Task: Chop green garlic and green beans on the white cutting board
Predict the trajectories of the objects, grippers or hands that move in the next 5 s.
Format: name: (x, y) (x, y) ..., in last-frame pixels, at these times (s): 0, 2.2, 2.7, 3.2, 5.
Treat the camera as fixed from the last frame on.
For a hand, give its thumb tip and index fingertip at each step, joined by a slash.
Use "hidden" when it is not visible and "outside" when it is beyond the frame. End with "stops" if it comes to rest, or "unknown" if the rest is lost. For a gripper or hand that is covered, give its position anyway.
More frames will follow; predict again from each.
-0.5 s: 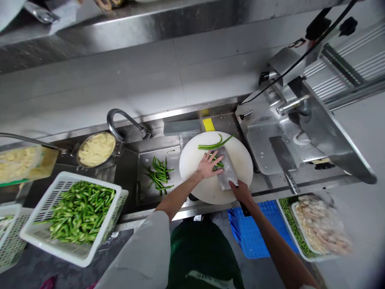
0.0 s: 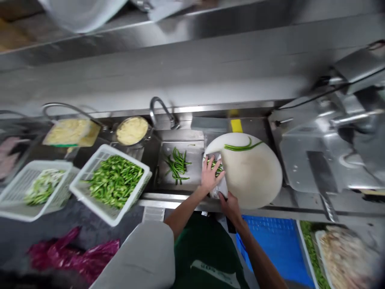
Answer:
cleaver with black handle: (218, 181) hidden hidden (277, 188) (280, 183)
bunch of long green peppers: hidden (174, 167) (156, 161) (220, 149) (227, 148)
left hand: (222, 172)/(219, 160) (180, 168)/(181, 166) (160, 156)/(161, 158) (209, 141)/(213, 143) (214, 154)/(214, 149)

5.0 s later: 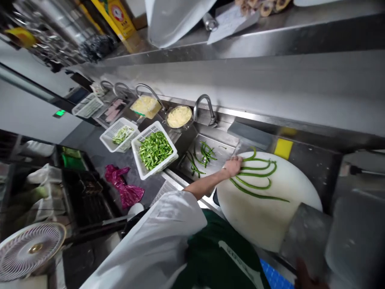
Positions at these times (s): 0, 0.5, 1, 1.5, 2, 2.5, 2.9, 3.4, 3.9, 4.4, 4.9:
cleaver with black handle: (307, 241) (306, 244) (306, 244) (312, 247) (313, 246) (336, 257) (313, 230) (266, 192) (262, 190) (255, 180) (297, 207)
bunch of long green peppers: (255, 166) (252, 178) (253, 180) (265, 184) (260, 183) (269, 187) (267, 186) (273, 190) (274, 192) (271, 189) (263, 189)
left hand: (238, 166)/(239, 161) (241, 171)/(245, 168) (237, 175)/(239, 171) (250, 180)/(254, 176) (251, 169)/(254, 169) (255, 190)/(254, 174) (248, 184)/(247, 167) (255, 185)/(252, 168) (255, 186)/(252, 169) (252, 186)/(251, 171) (257, 176)/(261, 174)
right hand: (294, 257)/(303, 277) (303, 259)/(304, 273) (302, 258)/(305, 273) (310, 262)/(310, 274) (309, 261)/(308, 273) (322, 267)/(318, 280) (312, 246)/(307, 257) (267, 202)/(266, 207) (261, 201)/(263, 208) (255, 195)/(257, 201) (291, 216)/(285, 224)

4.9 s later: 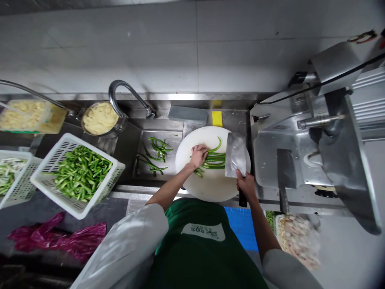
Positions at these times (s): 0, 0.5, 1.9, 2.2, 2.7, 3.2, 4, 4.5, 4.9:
cleaver with black handle: (236, 161) (223, 162) hidden (230, 167) (220, 160) (249, 168) (255, 166) (236, 165) (233, 164)
left hand: (206, 150)/(209, 147) (215, 161)/(206, 148) (209, 154)/(210, 147) (220, 164)/(215, 150) (220, 164)/(213, 150) (217, 156)/(218, 153) (217, 172)/(218, 171) (226, 165)/(222, 151) (226, 165)/(221, 151)
right hand: (235, 169)/(234, 176) (225, 173)/(228, 177) unknown

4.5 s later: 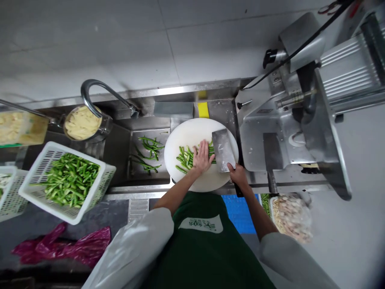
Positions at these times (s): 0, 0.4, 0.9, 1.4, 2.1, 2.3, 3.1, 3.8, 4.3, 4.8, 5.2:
cleaver with black handle: (224, 154) (222, 154) (222, 153) (222, 155) (236, 150) (246, 158) (225, 156) (219, 147) (243, 153) (231, 156) (229, 154)
bunch of long green peppers: (202, 156) (197, 155) (197, 155) (195, 157) (204, 157) (205, 158) (197, 161) (194, 158) (200, 157) (197, 159) (197, 158)
left hand: (214, 155)/(209, 142) (214, 155)/(208, 142) (215, 155)/(208, 142) (215, 156)/(208, 142) (205, 145)/(203, 141) (214, 146)/(216, 145) (221, 160)/(216, 145) (215, 160)/(212, 147) (217, 149)/(217, 146) (222, 164)/(222, 151) (223, 165)/(222, 150)
right hand: (227, 163)/(228, 168) (225, 164)/(227, 168) (226, 165)/(229, 169) (227, 165)/(229, 168) (236, 161)/(237, 167) (245, 167)/(244, 175) (227, 167)/(229, 172) (220, 160)/(223, 164) (244, 161)/(242, 168) (234, 166)/(235, 170) (231, 164)/(232, 168)

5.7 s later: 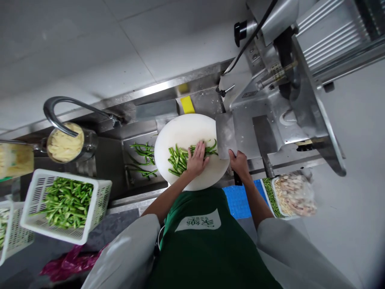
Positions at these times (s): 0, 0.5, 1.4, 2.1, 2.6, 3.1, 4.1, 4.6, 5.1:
cleaver with black handle: (227, 141) (216, 143) (223, 136) (237, 149) (206, 153) (220, 159) (122, 185) (70, 200) (187, 181)
bunch of long green peppers: (189, 157) (186, 158) (189, 158) (189, 158) (188, 155) (190, 154) (98, 185) (60, 209) hidden
left hand: (208, 158)/(205, 144) (209, 160)/(206, 147) (218, 160)/(216, 146) (208, 161)/(203, 146) (195, 164)/(179, 150) (204, 167)/(193, 151) (113, 192)/(99, 183) (69, 204)/(59, 201) (84, 201)/(88, 193)
right hand: (229, 152)/(231, 156) (220, 152)/(223, 157) (228, 144)/(231, 149) (244, 164)/(247, 168) (218, 173)/(219, 172) (222, 170)/(223, 173) (132, 205)/(141, 203) (83, 207)/(91, 206) (183, 190)/(188, 199)

